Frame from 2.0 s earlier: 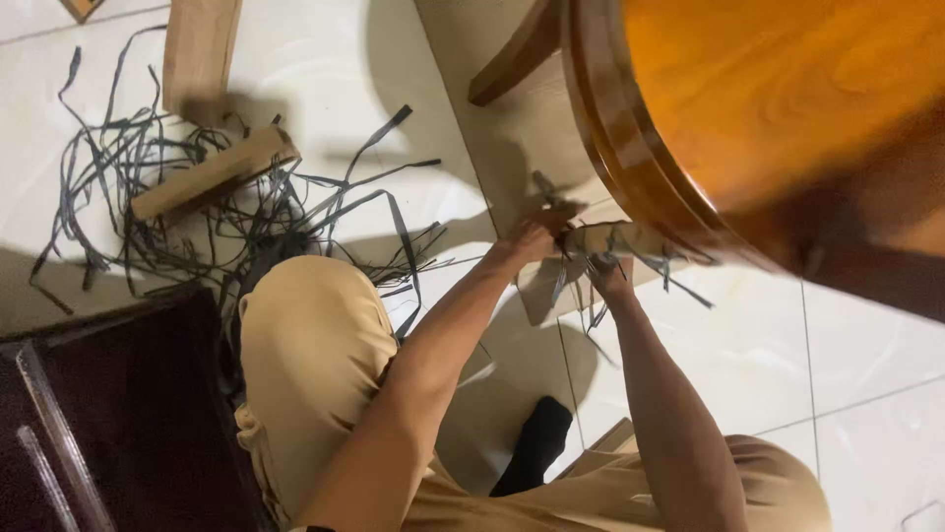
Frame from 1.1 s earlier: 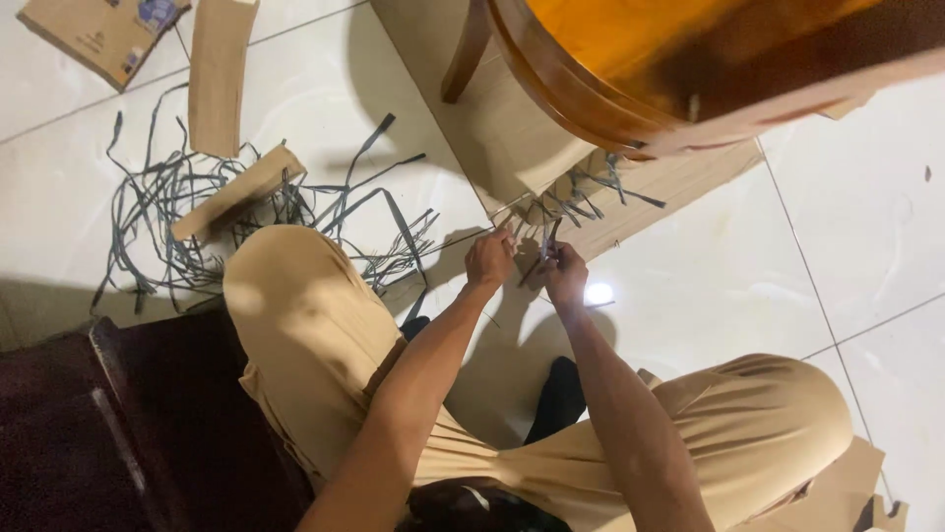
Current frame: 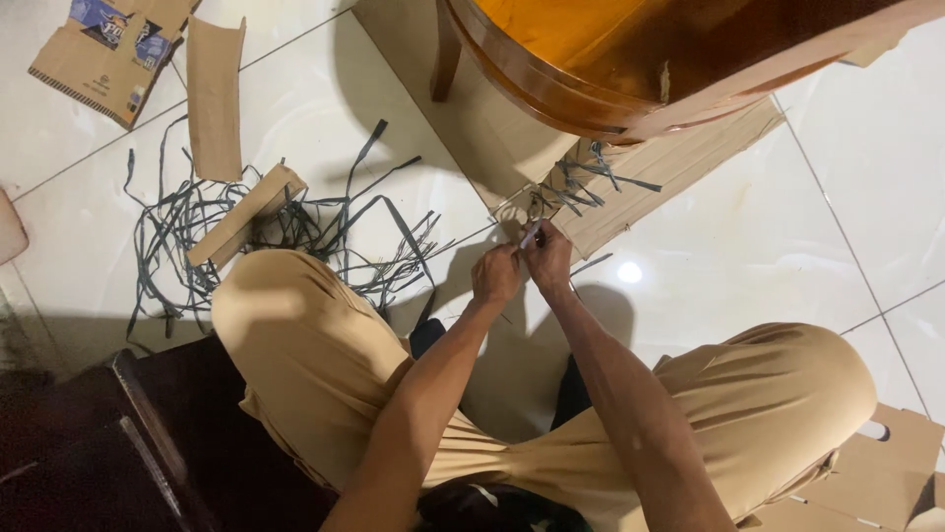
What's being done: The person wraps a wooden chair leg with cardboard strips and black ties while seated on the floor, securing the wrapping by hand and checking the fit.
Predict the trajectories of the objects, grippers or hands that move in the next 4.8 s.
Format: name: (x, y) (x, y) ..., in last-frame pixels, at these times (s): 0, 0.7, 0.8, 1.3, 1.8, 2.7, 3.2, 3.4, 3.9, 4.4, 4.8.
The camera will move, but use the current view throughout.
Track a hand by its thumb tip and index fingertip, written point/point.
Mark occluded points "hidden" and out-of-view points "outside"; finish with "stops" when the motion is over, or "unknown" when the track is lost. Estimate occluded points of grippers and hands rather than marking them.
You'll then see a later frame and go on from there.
short black tie: (532, 233) (523, 236) (523, 237) (526, 235) (531, 241) (533, 239) (534, 235) (546, 244) (559, 252) (546, 250) (544, 250)
left hand: (513, 255)/(517, 250) (513, 256)/(512, 256) (514, 255)/(512, 254) (507, 243)/(518, 227) (507, 232)/(510, 232) (514, 235)/(516, 227) (527, 225)/(529, 231) (502, 220)/(505, 226) (500, 215)/(504, 224) (523, 223)/(512, 230) (516, 228)/(513, 231)
right hand: (527, 236)/(524, 233) (526, 244)/(523, 247) (526, 247)/(523, 248) (527, 249)/(525, 249) (528, 237)/(529, 242) (531, 235)/(537, 234) (525, 227)/(526, 227) (547, 231)/(539, 236) (569, 239)/(570, 242) (556, 237)/(562, 229) (546, 236)/(543, 237)

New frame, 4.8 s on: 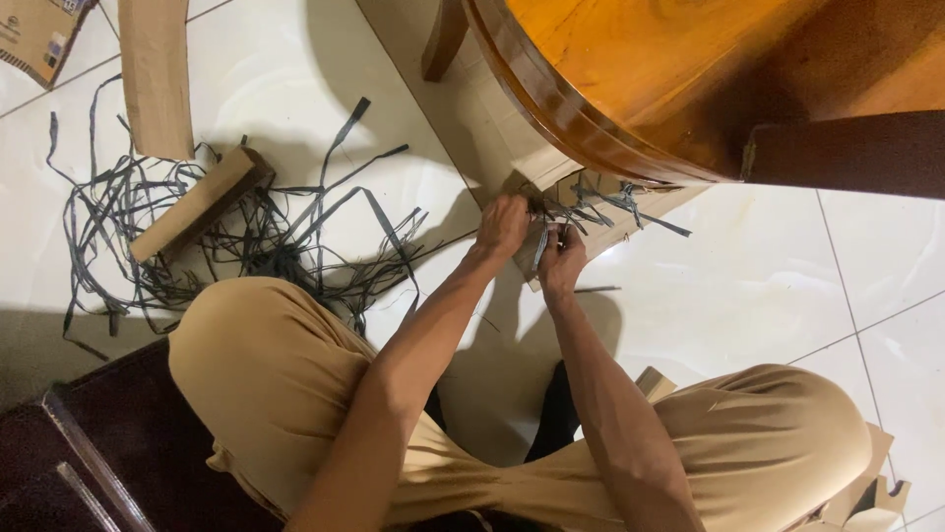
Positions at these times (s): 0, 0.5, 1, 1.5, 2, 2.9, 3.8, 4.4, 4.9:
round wooden chair: (672, 59) (672, 59) (672, 59) (672, 59) (672, 59) (672, 59) (672, 59) outside outside
short black tie: (549, 244) (538, 248) (542, 247) (541, 250) (544, 251) (546, 249) (582, 270) outside (934, 259)
left hand: (522, 215)/(517, 218) (527, 210)/(523, 219) (537, 216)/(528, 214) (537, 220)/(531, 216) (533, 218)/(530, 216) (538, 219)/(533, 217) (519, 192)/(512, 186) outside outside
right hand: (554, 229)/(550, 230) (534, 221)/(531, 239) (549, 221)/(547, 234) (554, 223)/(549, 235) (550, 218)/(549, 228) (553, 226)/(549, 232) (595, 237)/(591, 248) outside outside

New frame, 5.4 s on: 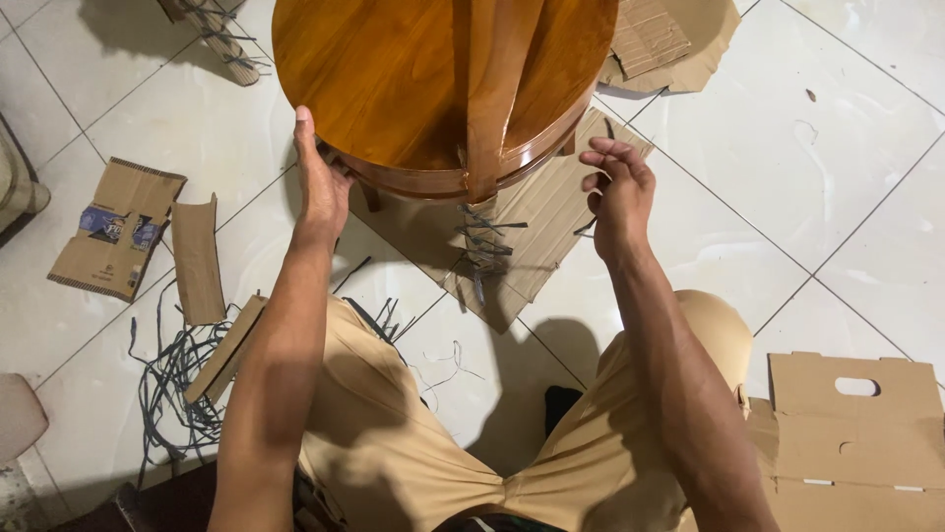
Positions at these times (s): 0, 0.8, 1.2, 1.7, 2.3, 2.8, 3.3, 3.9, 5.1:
round wooden chair: (443, 71) (433, 80) (436, 88) (445, 84) (473, 81) (483, 86) (434, 70) (436, 65) (425, 65)
large flat cardboard mat: (495, 222) (495, 222) (461, 216) (463, 207) (469, 224) (450, 229) (450, 238) (453, 231) (438, 211)
short black tie: (605, 180) (522, 177) (513, 173) (553, 140) (599, 133) (601, 148) (603, 133) (605, 115) (593, 99)
left hand: (296, 94)/(305, 106) (304, 117)/(321, 111) (314, 120)/(324, 115) (361, 135)/(331, 160) (333, 84)/(298, 88) (334, 45)/(348, 60) (317, 120)/(330, 124) (325, 103)/(310, 124) (310, 102)/(327, 108)
right hand: (611, 161)/(598, 140) (471, 220)/(515, 164) (436, 226)/(500, 164) (475, 184)/(545, 122) (563, 128)/(607, 99) (558, 149)/(607, 133) (579, 103)/(595, 71) (518, 139)/(584, 112) (526, 132)/(581, 83)

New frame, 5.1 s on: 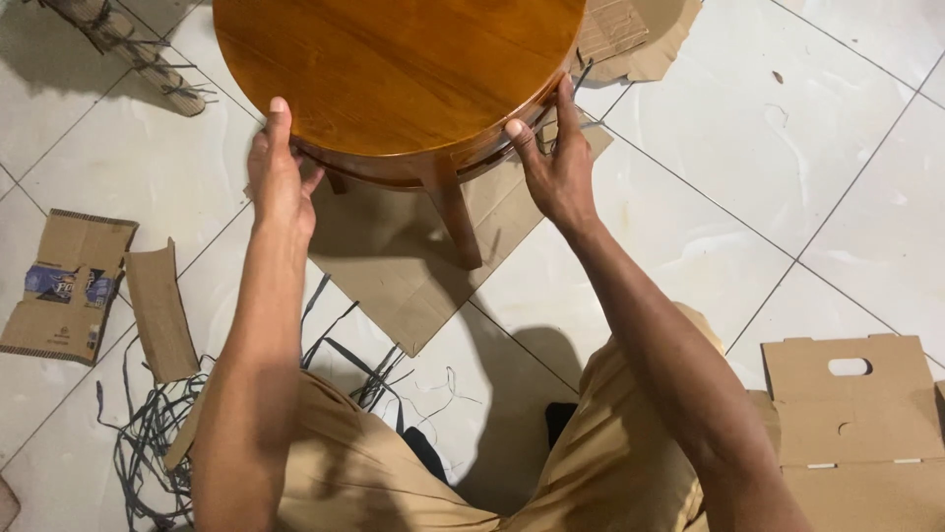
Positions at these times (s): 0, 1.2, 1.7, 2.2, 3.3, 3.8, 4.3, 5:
round wooden chair: (399, 62) (393, 28) stops
large flat cardboard mat: (421, 214) (425, 191) stops
short black tie: (576, 86) (482, 225) (450, 295) (435, 292) (214, 260) (203, 247) (240, 244) (297, 362)
left hand: (279, 109)/(296, 114) (385, 216)/(379, 198) (432, 263)/(437, 252) (402, 226)/(426, 215) (210, 232)/(223, 224) (220, 235)/(240, 234) (258, 245)/(274, 237) (251, 360)/(269, 334)
right hand: (510, 125)/(562, 70) (472, 265)/(472, 245) (457, 309)/(457, 312) (444, 338)/(460, 340) (608, 478)/(632, 470) outside (732, 498)/(723, 496) (357, 402)/(364, 424)

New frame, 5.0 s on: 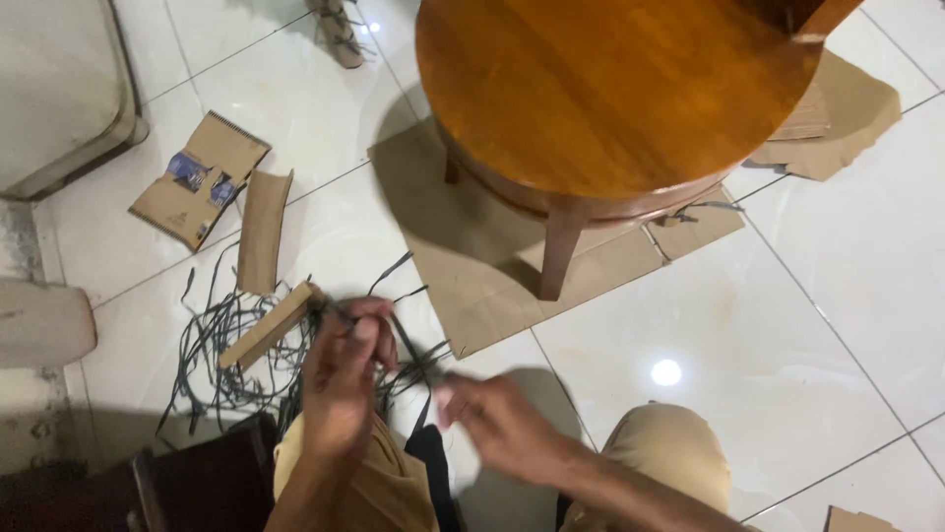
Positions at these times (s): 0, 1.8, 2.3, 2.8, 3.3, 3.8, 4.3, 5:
short black tie: (406, 343) (600, 287) (623, 286) (620, 293) stops
long creased cardboard strip: hidden outside (355, 508) (371, 472) (332, 504) (332, 510) (351, 480) (348, 510)
right hand: (445, 402)/(444, 425) (595, 287)/(582, 323) (615, 284)/(601, 321) (614, 294)/(599, 332) stops

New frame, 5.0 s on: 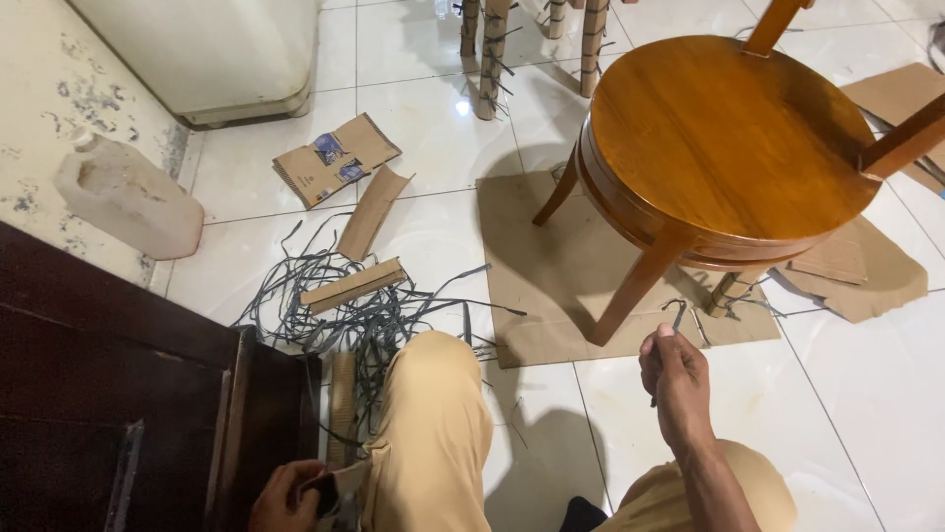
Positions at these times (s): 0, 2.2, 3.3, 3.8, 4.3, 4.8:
short black tie: (672, 328) (663, 328) (628, 324) (661, 329) (701, 309) (704, 301)
long creased cardboard strip: (343, 485) hidden (591, 318) (611, 320) (637, 309) (637, 297)
right hand: (668, 329)/(645, 357) (651, 323)/(635, 338) (586, 343)/(613, 323) (612, 324)/(644, 324) (658, 308)/(682, 309) (664, 301)/(680, 295)

